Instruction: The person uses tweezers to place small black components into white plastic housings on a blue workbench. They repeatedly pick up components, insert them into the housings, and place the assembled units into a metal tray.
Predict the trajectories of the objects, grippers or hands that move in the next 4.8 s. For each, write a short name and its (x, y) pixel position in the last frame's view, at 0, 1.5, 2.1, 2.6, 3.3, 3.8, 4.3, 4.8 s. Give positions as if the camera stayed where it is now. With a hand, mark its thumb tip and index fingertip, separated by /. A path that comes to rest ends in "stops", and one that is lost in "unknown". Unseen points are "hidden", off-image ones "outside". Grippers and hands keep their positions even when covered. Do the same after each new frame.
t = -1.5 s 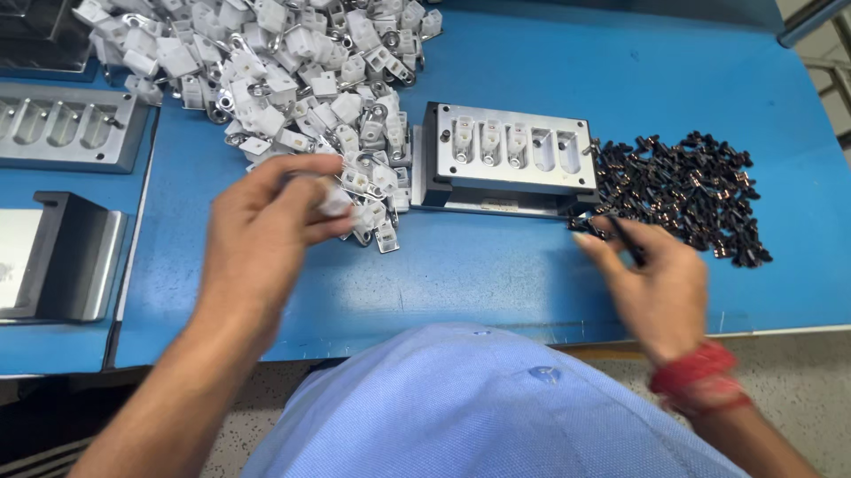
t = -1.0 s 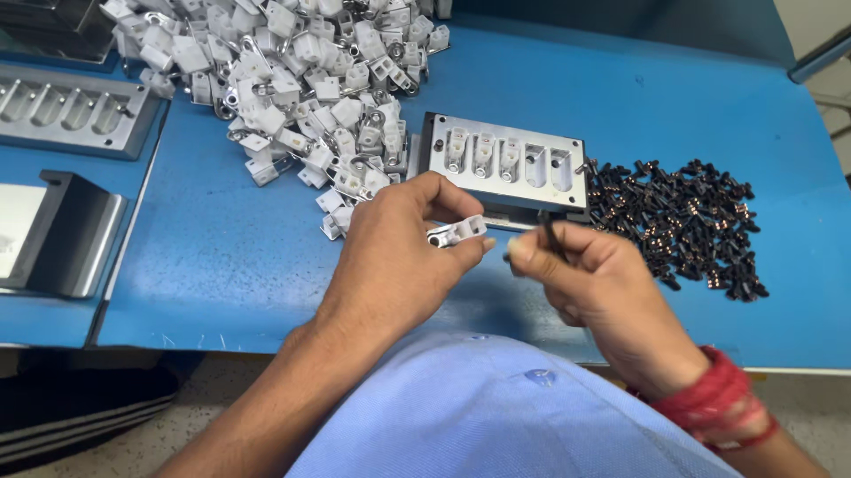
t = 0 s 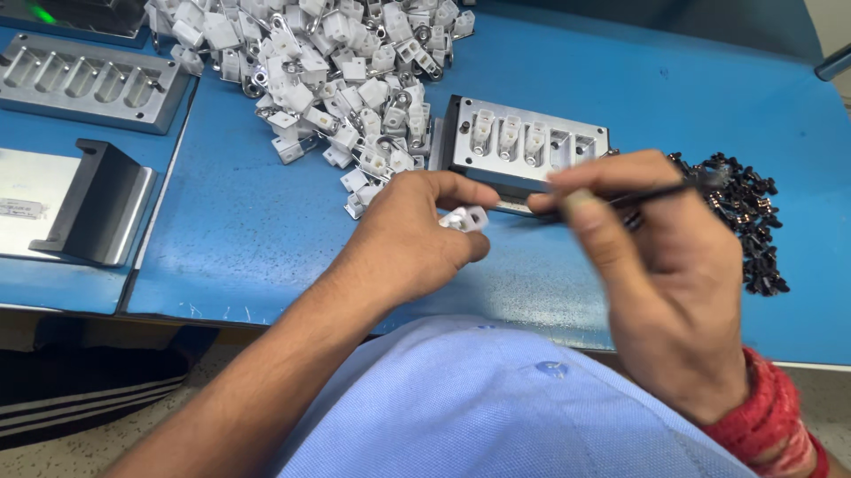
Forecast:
black tweezers: (625, 200) (654, 250) (576, 214) (605, 212) (626, 155) (683, 228) (585, 218) (590, 225)
five-slot metal tray: (529, 143) (529, 143) (529, 143) (529, 143) (536, 153) (99, 114) (30, 179) (30, 179)
white plastic housing: (464, 220) (561, 149) (561, 149) (561, 149) (561, 149) hidden hidden hidden
white plastic housing: hidden (456, 180) (505, 206) (492, 219) (593, 154) hidden hidden hidden
small black component: hidden (603, 250) (521, 201) hidden hidden hidden hidden hidden
left hand: (482, 248)/(482, 210) (486, 199)/(483, 168) (521, 220)/(523, 198) (512, 243)/(516, 218) (549, 177)/(538, 178) (138, 92)/(116, 74) unknown
right hand: (557, 215)/(551, 189) (605, 267)/(627, 274) (552, 222)/(545, 217) (555, 197)/(552, 158) (590, 168)/(608, 141) (647, 228)/(643, 206) (553, 220)/(555, 199) (559, 222)/(564, 202)

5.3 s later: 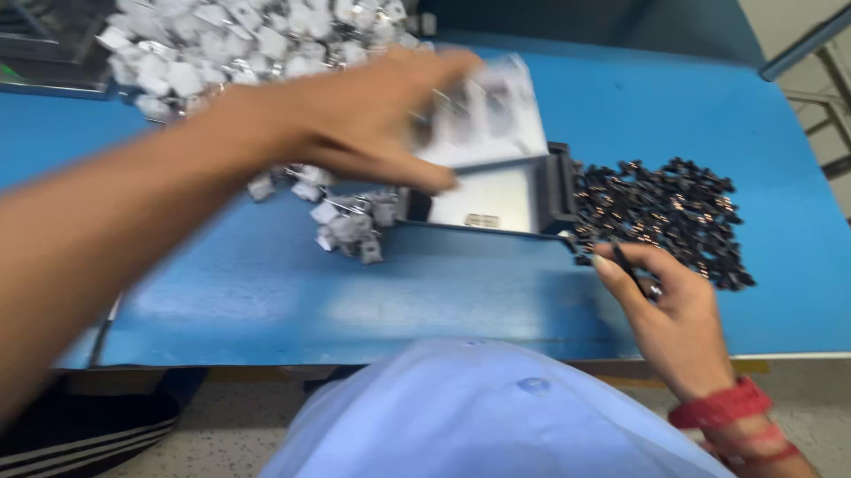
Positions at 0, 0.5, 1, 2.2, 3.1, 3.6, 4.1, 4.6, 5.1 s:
black tweezers: (629, 270) (605, 256) (583, 247) (644, 234) (668, 216) (607, 266) (597, 211) (566, 219) (636, 241)
five-slot metal tray: (465, 117) (513, 173) stops
white plastic housing: hidden hidden (365, 236) (484, 249) (455, 160) stops
white plastic housing: hidden hidden hidden hidden hidden (376, 127) (458, 233) (488, 235) (476, 244)
small black component: hidden hidden (542, 246) (494, 245) hidden hidden hidden hidden hidden
small black component: hidden hidden hidden hidden hidden hidden (521, 230) (504, 234) (488, 238)
left hand: (415, 189)/(439, 68) (504, 218)/(544, 134) (382, 273)/(392, 234) (502, 265)/(503, 242) (467, 175)/(450, 134) (380, 140)/(369, 133) (481, 255)/(464, 193) (510, 250)/(526, 203) (501, 265)/(505, 239)
right hand: (606, 267)/(603, 253) (566, 262)/(592, 244) (532, 258)/(561, 254) (617, 258)/(616, 237) (644, 214)/(642, 198) (569, 276)/(584, 265) (555, 246)/(548, 228) (524, 243)/(526, 233) (581, 242)/(586, 211)

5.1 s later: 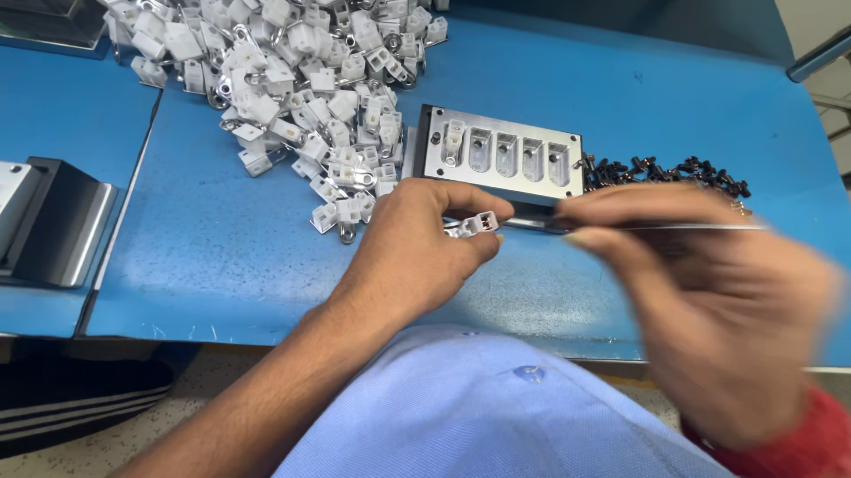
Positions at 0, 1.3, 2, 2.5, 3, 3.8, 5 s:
black tweezers: (638, 226) (637, 244) (547, 269) (550, 208) (565, 235) (667, 238) (530, 215)
white plastic housing: (473, 226) (488, 146) stops
white plastic housing: hidden (394, 181) (391, 195) (472, 231) (467, 232) (516, 150) (516, 150)
left hand: (497, 248)/(504, 222) (412, 228)/(399, 192) (406, 220)/(397, 181) (489, 251)/(493, 213) (483, 255)/(486, 227) (428, 172)/(414, 131) (480, 253)/(472, 219)
right hand: (581, 224)/(590, 192) (589, 248)/(619, 248) (515, 278)/(522, 275) (512, 233)/(516, 227) (544, 237)/(546, 209) (648, 226)/(634, 222) (472, 254)/(485, 238)

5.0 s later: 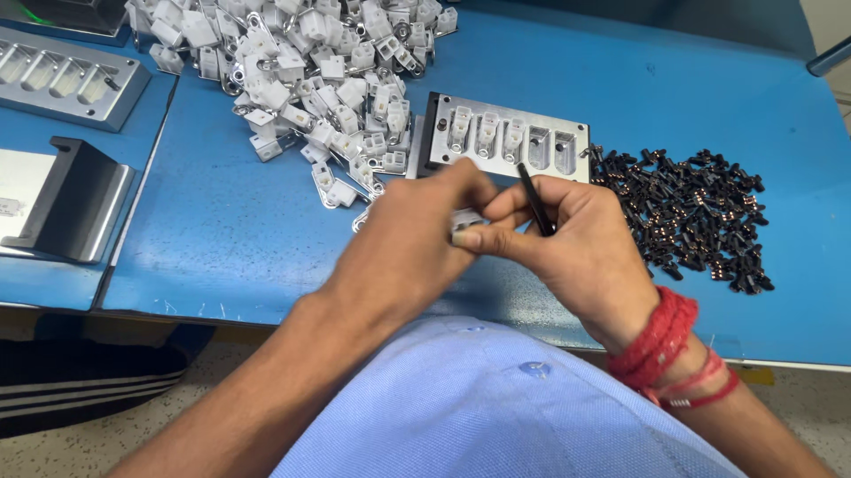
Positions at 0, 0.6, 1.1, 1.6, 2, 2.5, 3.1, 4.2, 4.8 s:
black tweezers: (535, 202) (555, 267) (597, 215) (736, 208) (650, 220) (598, 275) (553, 234) (611, 144) (684, 196)
five-slot metal tray: (512, 142) (512, 142) (512, 142) (512, 142) (512, 142) (512, 142) (512, 142) (512, 142) (106, 136)
white plastic housing: (467, 226) (487, 235) (490, 222) (542, 138) (552, 142) stops
white plastic housing: hidden hidden hidden hidden (398, 209) (403, 224) (488, 215) (577, 140) (309, 165)
small black component: (461, 228) (498, 232) hidden hidden hidden hidden hidden hidden hidden
small black component: hidden hidden hidden hidden hidden (565, 266) (502, 209) hidden hidden
left hand: (484, 239)/(477, 205) (496, 258)/(507, 232) (501, 237)/(522, 210) (544, 149)/(534, 101) (400, 230)/(394, 190) (417, 233)/(405, 202) (508, 227)/(508, 201) (513, 192)/(517, 198) (135, 170)/(130, 147)
right hand: (476, 239)/(490, 224) (544, 255)/(540, 240) (565, 220)/(569, 189) (694, 204)/(693, 187) (609, 230)/(626, 205) (564, 282)/(575, 272) (547, 235)/(542, 222) (569, 156)/(591, 126) (645, 184)/(644, 167)

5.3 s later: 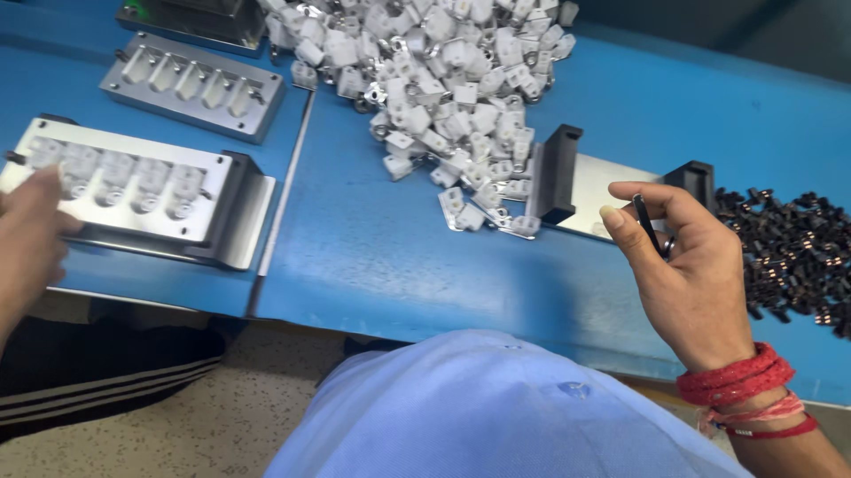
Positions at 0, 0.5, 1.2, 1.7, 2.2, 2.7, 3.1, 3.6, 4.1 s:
black tweezers: (648, 226) (670, 302) (804, 349) (726, 290) (750, 288) (720, 293) (753, 282) (826, 228) (840, 325)
five-slot metal tray: (117, 179) (135, 184) hidden hidden hidden hidden hidden hidden hidden
five-slot metal tray: (190, 84) (214, 74) (623, 194) (601, 184) stops
white plastic housing: hidden hidden hidden hidden (647, 272) (623, 257) (616, 263) (605, 163) (607, 168)
small black component: hidden hidden hidden hidden (663, 285) (616, 257) (614, 264) hidden hidden
left hand: (158, 202)/(127, 172) (216, 121)/(253, 51) (633, 245)/(660, 157) (577, 225)/(528, 160) (621, 269)/(610, 247) (622, 278)/(624, 253) (616, 288)/(616, 259) (573, 195)/(574, 166) (584, 186)/(578, 146)
right hand: (608, 218)/(613, 194) (638, 288)/(642, 267) (755, 322)/(748, 310) (692, 301)/(707, 282) (685, 303)/(673, 283) (710, 294)/(704, 277) (739, 294)/(746, 273) (811, 232)/(824, 208) (842, 308)/(807, 294)

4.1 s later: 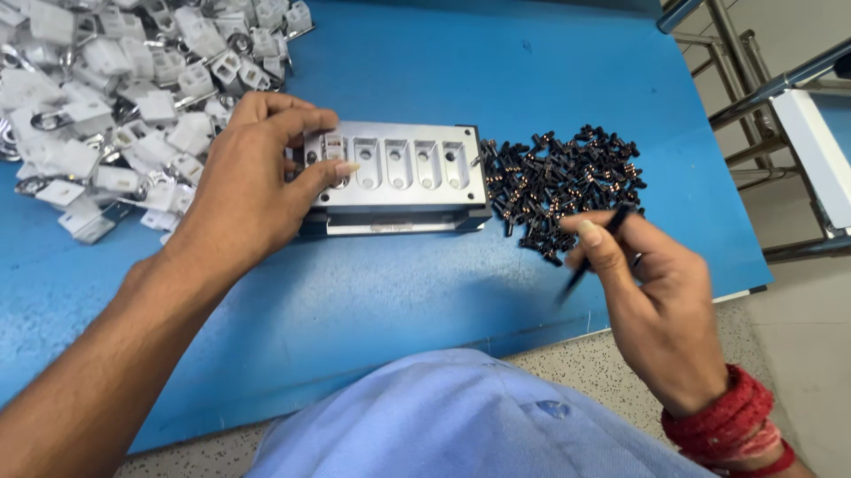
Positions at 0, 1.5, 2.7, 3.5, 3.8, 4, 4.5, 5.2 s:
black tweezers: (594, 252) (470, 217) (556, 224) (494, 266) (485, 232) (487, 271) (583, 225) (503, 225)
white plastic housing: (334, 155) (312, 157) stops
white plastic housing: hidden (386, 265) (347, 157) stops
white plastic housing: hidden hidden (331, 261) (348, 262) (394, 274) (381, 260) (395, 176) (379, 150)
small black component: hidden hidden hidden (426, 274) (414, 267) (397, 253) hidden hidden
left hand: (342, 174)/(324, 128) (411, 272)/(412, 226) (341, 227)/(274, 204) (363, 285)/(355, 242) (413, 295)/(423, 242) (405, 274)/(407, 234) (405, 202)/(397, 169) (276, 241)/(203, 208)
right hand: (590, 238)/(569, 228) (435, 257)/(430, 244) (535, 224)/(523, 216) (434, 296)/(434, 273) (432, 284)/(443, 258) (459, 280)/(457, 256) (519, 247)/(529, 220) (476, 241)/(495, 216)

